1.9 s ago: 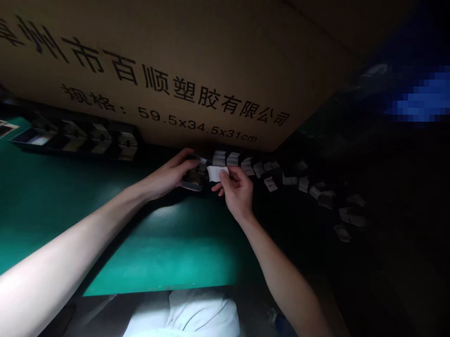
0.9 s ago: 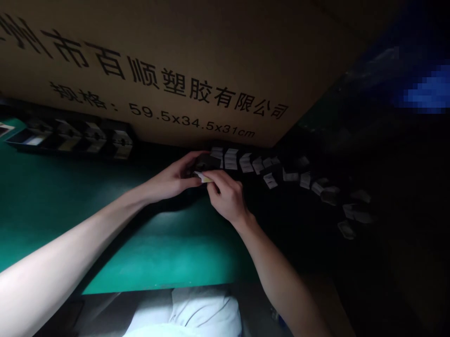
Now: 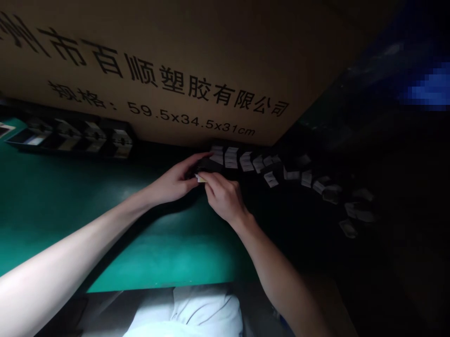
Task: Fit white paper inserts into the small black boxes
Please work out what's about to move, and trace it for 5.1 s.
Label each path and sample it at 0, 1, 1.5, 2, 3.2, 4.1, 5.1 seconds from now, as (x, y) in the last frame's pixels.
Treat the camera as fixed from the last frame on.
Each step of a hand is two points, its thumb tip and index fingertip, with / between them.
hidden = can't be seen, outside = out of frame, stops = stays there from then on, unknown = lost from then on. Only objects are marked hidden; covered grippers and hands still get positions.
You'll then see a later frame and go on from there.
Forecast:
small black box: (200, 168) (198, 171) (200, 171) (202, 170) (202, 167) (202, 168) (191, 161)
white paper insert: (200, 178) (198, 171) (198, 171) (199, 171) (197, 167) (198, 168) (190, 157)
left hand: (204, 180)/(211, 153) (197, 176)/(207, 154) (198, 175)/(205, 148) (198, 173)/(206, 149) (194, 179)/(206, 155) (194, 177)/(206, 157) (193, 169)/(194, 153)
right hand: (208, 181)/(195, 176) (206, 183)/(195, 173) (204, 186)/(195, 168) (205, 186)/(197, 164) (204, 184)/(200, 167) (205, 182)/(202, 168) (205, 184)/(196, 166)

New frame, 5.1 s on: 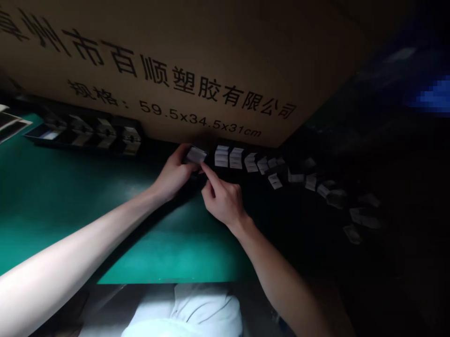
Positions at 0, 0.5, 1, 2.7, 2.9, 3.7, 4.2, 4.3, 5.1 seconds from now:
small black box: (198, 159) (198, 162) (198, 160) hidden (195, 167) (200, 175) (203, 180) (203, 181) (198, 171)
white paper insert: hidden hidden hidden (213, 174) (216, 173) (213, 166) (209, 169) (209, 169) (200, 159)

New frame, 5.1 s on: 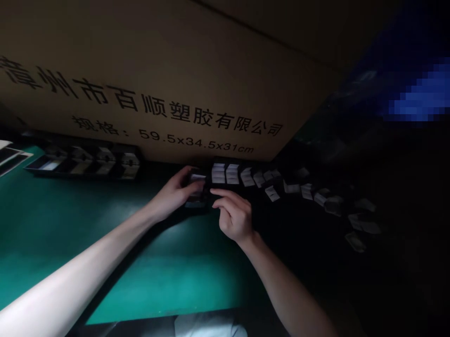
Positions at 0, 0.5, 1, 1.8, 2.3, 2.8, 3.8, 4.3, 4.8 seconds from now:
white paper insert: (198, 178) (196, 180) (195, 181) (198, 182) (196, 181) (196, 181) (193, 183) (197, 186) (197, 188)
left hand: (207, 181)/(203, 174) (206, 184)/(202, 173) (205, 186)/(202, 178) (200, 179)/(202, 173) (198, 178)/(199, 171) (196, 178)/(199, 169) (188, 179)/(197, 169) (191, 182)/(198, 170) (193, 183)/(198, 173)

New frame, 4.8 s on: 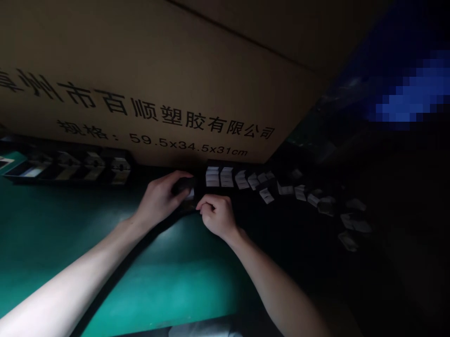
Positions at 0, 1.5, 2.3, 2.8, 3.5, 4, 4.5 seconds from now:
small black box: (187, 195) (192, 196) (197, 197) stops
right hand: (207, 205)/(196, 214) (202, 208)/(190, 208) (204, 211)/(197, 214) (206, 209)/(197, 209) (207, 208)/(197, 208) (207, 208)/(198, 208) (209, 207)/(199, 203)

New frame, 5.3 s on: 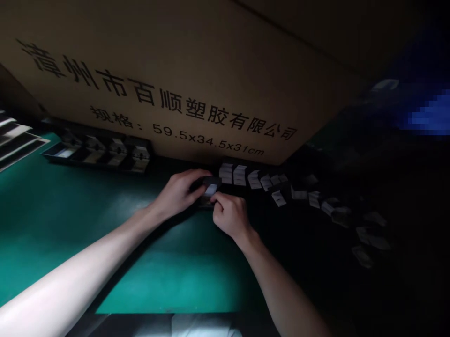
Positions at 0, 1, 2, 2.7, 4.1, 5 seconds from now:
small black box: (209, 192) (208, 193) (209, 193) (208, 188) (214, 184) (212, 182)
white paper insert: (210, 189) (208, 189) (209, 188) (211, 184) (215, 179) (214, 177)
left hand: (205, 185)/(212, 177) (206, 211)/(212, 163) (205, 209)/(212, 168) (209, 203)/(211, 169) (211, 200)/(208, 168) (212, 196)/(209, 169)
right hand: (220, 202)/(209, 204) (217, 203)/(206, 203) (216, 205)/(202, 201) (219, 201)/(206, 191) (221, 199)/(208, 191) (219, 200)/(206, 186)

